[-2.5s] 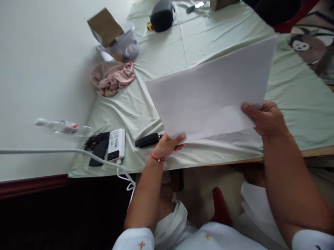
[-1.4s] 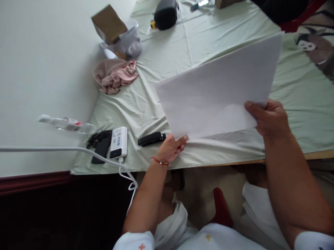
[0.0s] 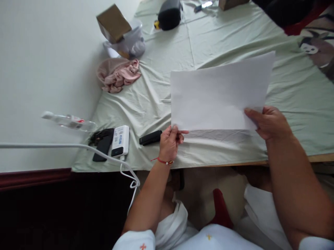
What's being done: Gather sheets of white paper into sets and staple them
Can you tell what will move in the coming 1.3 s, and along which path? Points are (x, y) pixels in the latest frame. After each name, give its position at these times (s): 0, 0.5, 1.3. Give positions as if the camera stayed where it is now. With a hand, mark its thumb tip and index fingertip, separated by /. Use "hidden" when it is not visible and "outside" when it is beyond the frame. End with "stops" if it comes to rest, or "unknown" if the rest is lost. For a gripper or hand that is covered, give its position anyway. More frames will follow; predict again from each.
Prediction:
stack of white paper sheets: (220, 97) (218, 101) (199, 114)
left hand: (180, 122)/(177, 131) (179, 125)/(178, 134) (138, 130)/(145, 128)
right hand: (242, 110)/(244, 109) (239, 110)/(243, 109) (219, 117)/(222, 116)

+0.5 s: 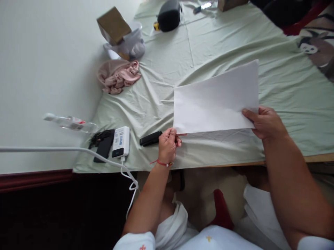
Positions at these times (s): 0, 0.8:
stack of white paper sheets: (217, 101) (198, 115)
left hand: (178, 126)/(178, 135) (139, 131)/(146, 129)
right hand: (238, 111)/(242, 110) (218, 117)/(222, 116)

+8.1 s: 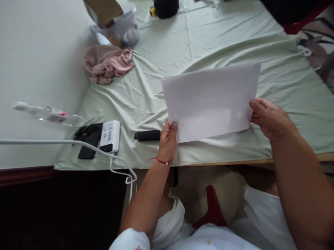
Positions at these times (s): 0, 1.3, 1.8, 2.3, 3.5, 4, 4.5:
stack of white paper sheets: (211, 103) (238, 89) (237, 89) (235, 93) (236, 98) (235, 110) (233, 89)
left hand: (178, 121)/(179, 118) (186, 116)/(182, 123) (183, 112)/(181, 124) (185, 114)/(181, 123) unknown
right hand: (246, 101)/(249, 104) (267, 100)/(267, 104) (263, 100)/(266, 108) unknown

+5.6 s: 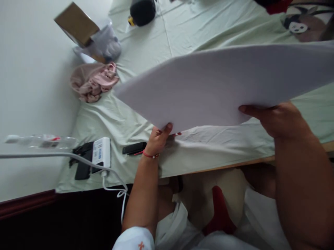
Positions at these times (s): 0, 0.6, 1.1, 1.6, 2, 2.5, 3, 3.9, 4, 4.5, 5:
stack of white paper sheets: (219, 86) (203, 89) (204, 86) (206, 86) (195, 99) (196, 97) (187, 111) (185, 110) (185, 110) (187, 108) (185, 92)
left hand: (173, 122)/(174, 124) (170, 126)/(169, 138) (175, 131)/(171, 137) (168, 136)/(170, 140) (152, 143)/(160, 149) (139, 142)/(146, 145) (126, 142)/(128, 138) (135, 142)/(138, 138) (135, 142)/(138, 137) (131, 141)/(134, 137) (124, 144)/(137, 137)
right hand: (239, 108)/(249, 91) (235, 107)/(237, 106) (235, 103)/(237, 101) (235, 103)/(239, 98) (227, 108)/(228, 105) (220, 108)/(220, 103) (209, 116)/(208, 114) (205, 116)/(204, 116) (205, 116)/(204, 116) (207, 114)/(206, 113) (218, 105)/(223, 100)

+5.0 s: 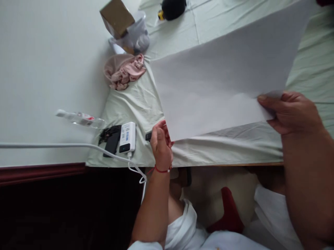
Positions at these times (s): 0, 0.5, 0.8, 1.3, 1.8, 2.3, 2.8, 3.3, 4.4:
stack of white paper sheets: (224, 82) (227, 91) (237, 84) (243, 77) (241, 81) (244, 75) (250, 100) (250, 94) (240, 93)
left hand: (159, 126)/(166, 123) (181, 123)/(179, 133) (189, 121)/(184, 129) (193, 121)/(186, 130) (180, 114)/(188, 121) (191, 111)/(187, 105) (196, 115)/(191, 114) (194, 123)/(187, 115) (193, 114)/(187, 113)
right hand: (254, 99)/(260, 95) (255, 97)/(263, 97) (263, 94)/(270, 94) (266, 92)/(275, 93) (270, 94)/(278, 93) (275, 96)/(278, 88) (265, 106)/(276, 91) (262, 110)/(270, 94) (263, 106)/(265, 96)

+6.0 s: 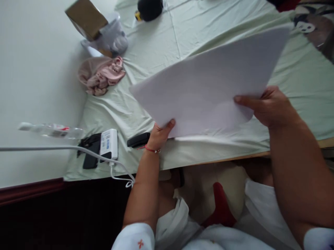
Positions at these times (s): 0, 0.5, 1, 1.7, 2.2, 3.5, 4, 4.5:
stack of white paper sheets: (209, 89) (196, 84) (211, 71) (206, 80) (201, 86) (198, 103) (189, 102) (189, 108)
left hand: (175, 120)/(173, 115) (170, 119)/(167, 114) (174, 121)/(181, 130) (180, 129)/(176, 135) (179, 133)/(172, 139) (165, 141)/(170, 151) (152, 137)/(159, 146) (120, 140)/(130, 140)
right hand: (234, 99)/(237, 95) (230, 100)/(231, 105) (235, 95)/(242, 96) (233, 95)/(241, 96) (232, 99)/(236, 98) (228, 105)/(226, 103) (217, 107)/(217, 104) (210, 112)/(212, 111)

